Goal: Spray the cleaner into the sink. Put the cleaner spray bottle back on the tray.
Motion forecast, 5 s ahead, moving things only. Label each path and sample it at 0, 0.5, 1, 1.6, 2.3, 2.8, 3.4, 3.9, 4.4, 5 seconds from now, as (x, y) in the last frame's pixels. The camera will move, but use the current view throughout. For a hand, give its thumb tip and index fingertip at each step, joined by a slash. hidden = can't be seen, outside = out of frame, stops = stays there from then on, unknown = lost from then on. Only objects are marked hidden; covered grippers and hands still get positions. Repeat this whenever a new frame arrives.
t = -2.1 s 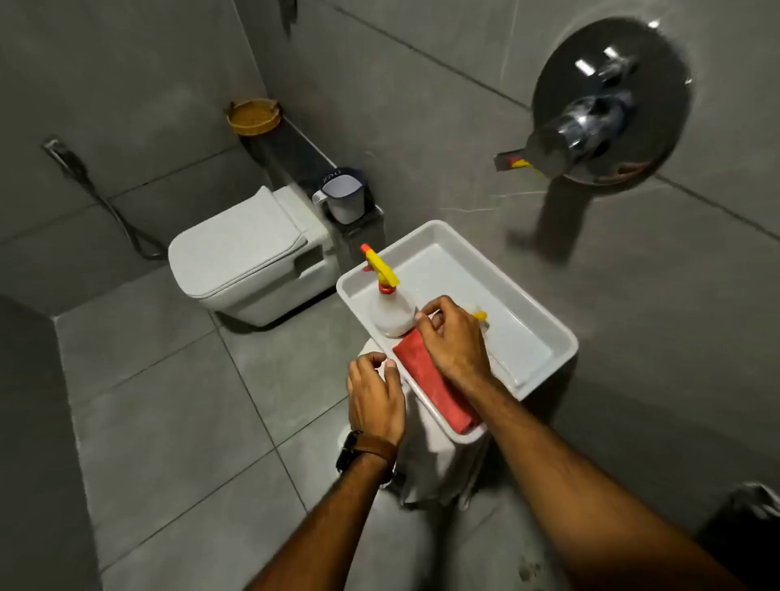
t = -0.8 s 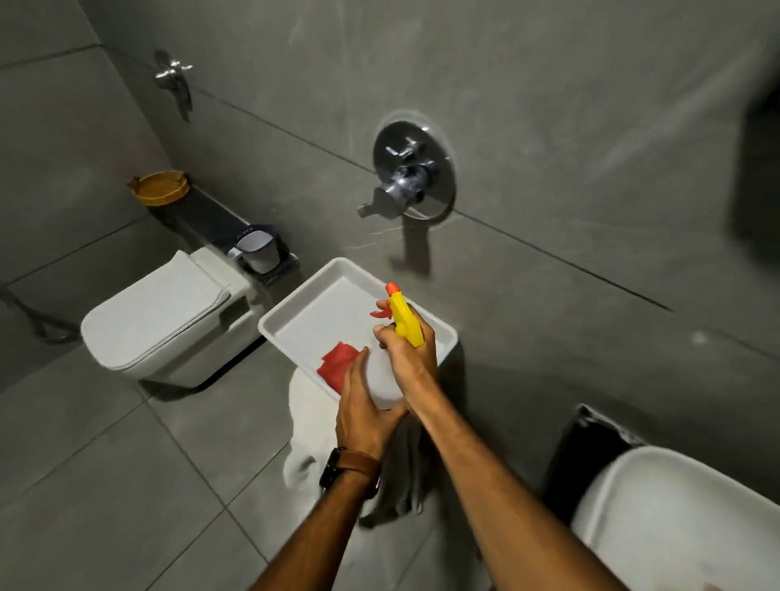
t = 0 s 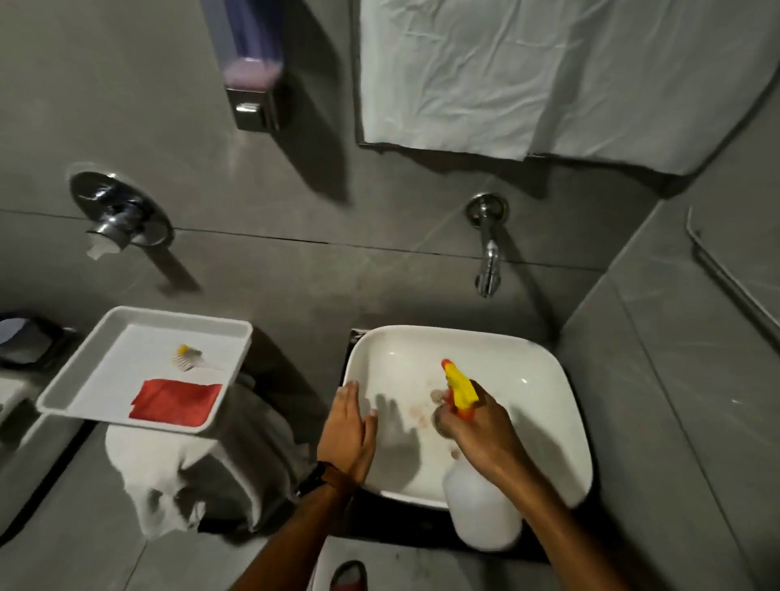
white spray bottle with yellow trigger head: (475, 469) (505, 539) (466, 441) (506, 447) (587, 523) (543, 580) (474, 554) (391, 450) (214, 390) (113, 380)
left hand: (372, 408)/(352, 382) (362, 407)/(350, 375) (361, 408)/(351, 375) (348, 414)/(344, 373) (349, 409)/(343, 372) (349, 412)/(341, 374) (349, 412)/(342, 373) (270, 385)/(262, 375) (138, 417)/(131, 410) (132, 420)/(101, 415)
right hand: (442, 422)/(435, 375) (481, 489)/(477, 482) (441, 383)/(440, 377) (484, 384)/(484, 384) (550, 440)/(549, 429) (502, 482)/(499, 465) (436, 459)/(431, 444) (341, 372)/(334, 363) (125, 350)/(130, 342) (62, 369)/(58, 354)

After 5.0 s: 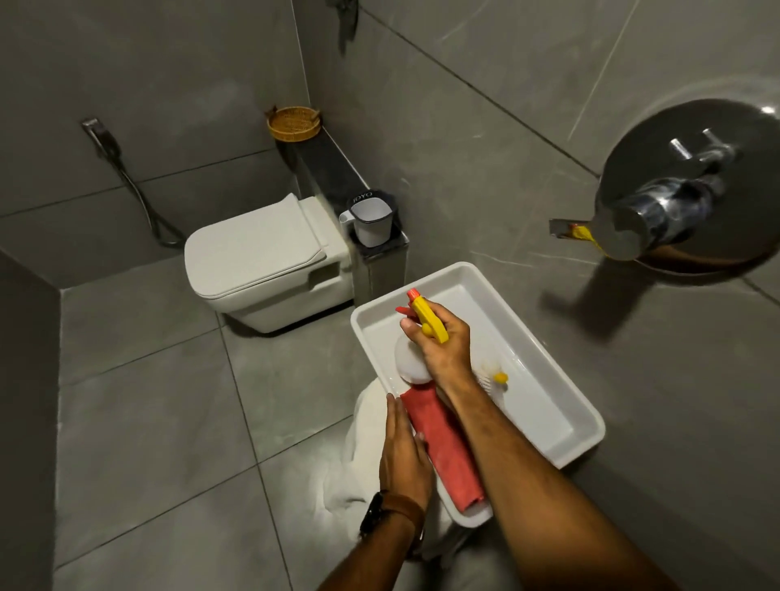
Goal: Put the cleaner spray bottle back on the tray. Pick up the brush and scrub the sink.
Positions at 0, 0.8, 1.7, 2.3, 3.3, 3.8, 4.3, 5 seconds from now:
small white scrub brush with yellow tip: (495, 390) (495, 389) (587, 484) outside outside outside outside outside
left hand: (412, 431)/(392, 394) (419, 437)/(396, 396) (534, 549)/(506, 487) outside outside outside outside outside
right hand: (407, 324)/(414, 301) (509, 404)/(513, 384) (621, 563)/(611, 529) outside outside outside unknown

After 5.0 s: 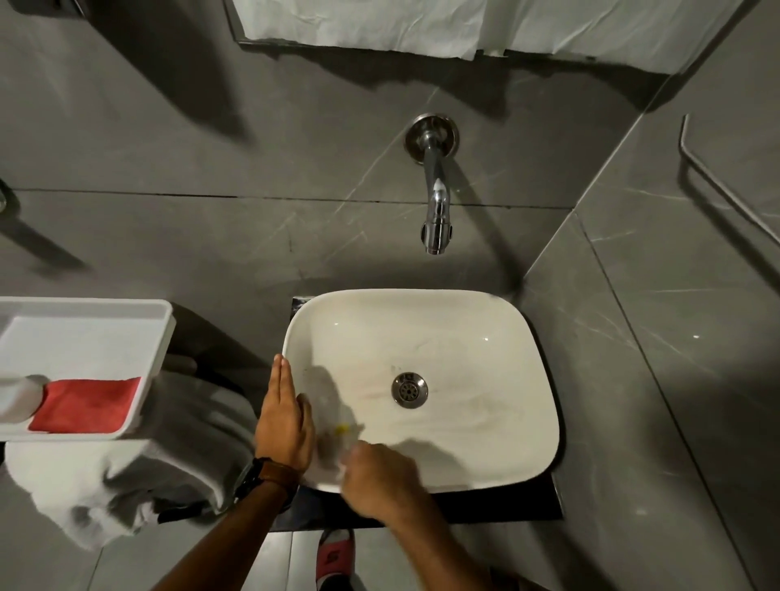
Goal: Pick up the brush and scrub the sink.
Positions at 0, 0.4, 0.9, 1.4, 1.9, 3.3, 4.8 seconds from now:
small white scrub brush with yellow tip: (340, 446) (478, 381) (423, 336) (326, 364) (425, 427) (380, 337) (446, 320)
left hand: (305, 393)/(282, 361) (302, 393)/(281, 360) (304, 393)/(281, 358) (304, 394)/(283, 359) (303, 394)/(282, 357) (303, 396)/(282, 359) (425, 235)/(426, 222)
right hand: (358, 472)/(359, 465) (460, 404)/(463, 396) (419, 354)/(427, 347) (335, 390)/(322, 377) (427, 431)/(432, 424) (382, 357)/(387, 344) (464, 341)/(455, 350)

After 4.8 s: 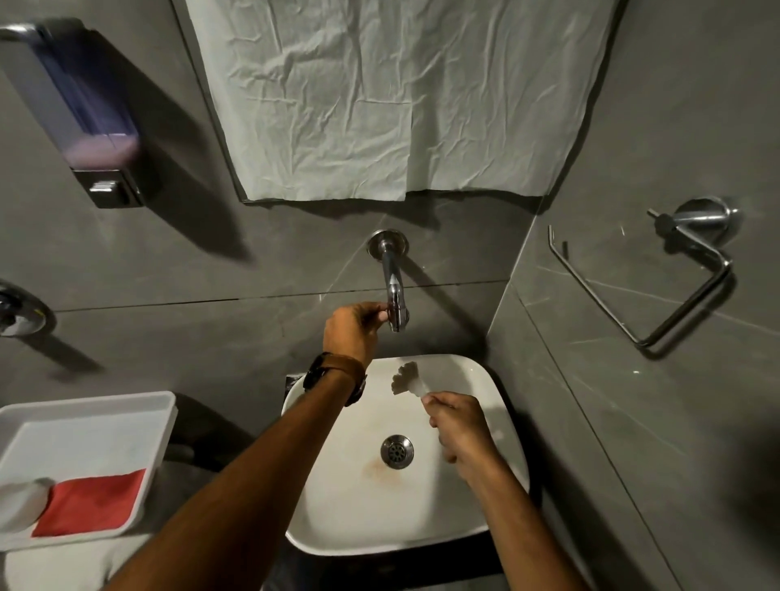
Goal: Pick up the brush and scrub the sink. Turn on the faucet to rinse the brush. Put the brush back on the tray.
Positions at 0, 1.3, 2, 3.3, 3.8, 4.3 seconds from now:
small white scrub brush with yellow tip: (413, 384) (406, 370) (414, 411) (395, 441) (274, 414) (127, 434)
left hand: (388, 318)/(388, 308) (413, 319)/(400, 314) (415, 319)/(403, 315) (328, 372)/(328, 372) (172, 480)/(146, 476) (70, 519)/(38, 531)
right hand: (429, 400)/(423, 409) (423, 374)/(420, 385) (432, 412)/(426, 417) (409, 442)/(403, 445) (288, 409)/(287, 409) (149, 430)/(141, 427)

